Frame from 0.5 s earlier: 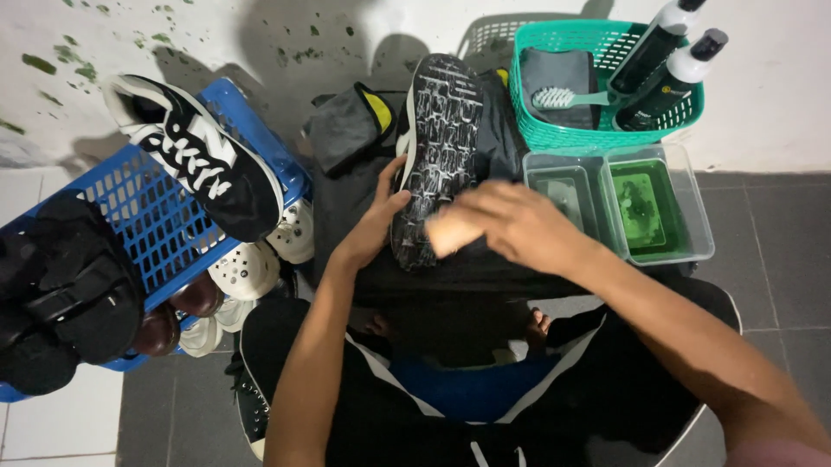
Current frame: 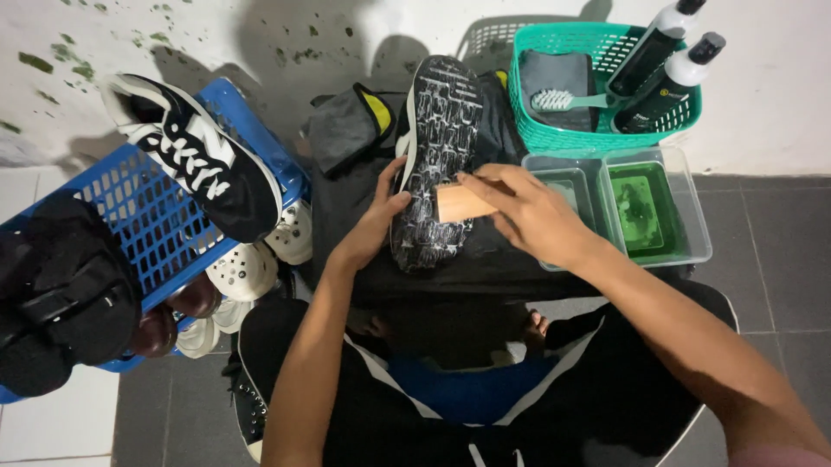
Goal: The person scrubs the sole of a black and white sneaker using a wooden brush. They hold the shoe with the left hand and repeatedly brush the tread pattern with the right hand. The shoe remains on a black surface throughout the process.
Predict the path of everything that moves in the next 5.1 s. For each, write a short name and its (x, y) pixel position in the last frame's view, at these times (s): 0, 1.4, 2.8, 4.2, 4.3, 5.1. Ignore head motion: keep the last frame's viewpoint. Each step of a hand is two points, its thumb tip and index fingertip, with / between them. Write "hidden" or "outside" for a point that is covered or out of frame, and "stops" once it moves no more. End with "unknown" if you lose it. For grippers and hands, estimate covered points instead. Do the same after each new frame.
wooden shoe brush: (465, 201) (450, 251) (423, 268) (467, 178) (459, 203) (438, 196)
left hand: (418, 191)/(410, 153) (412, 190)/(405, 153) (412, 192)/(403, 155) (424, 208)/(409, 158) (427, 214)/(406, 158) (428, 226)/(406, 163)
right hand: (497, 211)/(466, 183) (477, 255)/(455, 233) (449, 268)/(439, 259) (483, 208)/(480, 168) (473, 230)/(472, 196) (454, 223)/(447, 193)

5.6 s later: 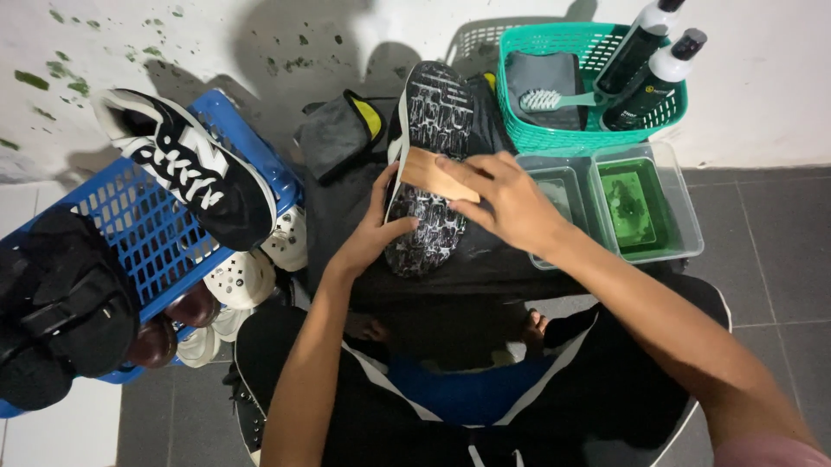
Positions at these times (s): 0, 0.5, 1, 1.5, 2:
wooden shoe brush: (439, 176) (435, 193) (418, 215) (432, 190) (444, 193)
left hand: (422, 225)/(399, 165) (420, 224)/(398, 163) (423, 244)/(395, 158) (427, 246)/(398, 157) (425, 222)/(400, 161)
right hand: (454, 202)/(444, 167) (450, 223)/(441, 186) (435, 240)/(421, 210) (450, 215)/(438, 184) (458, 222)/(443, 182)

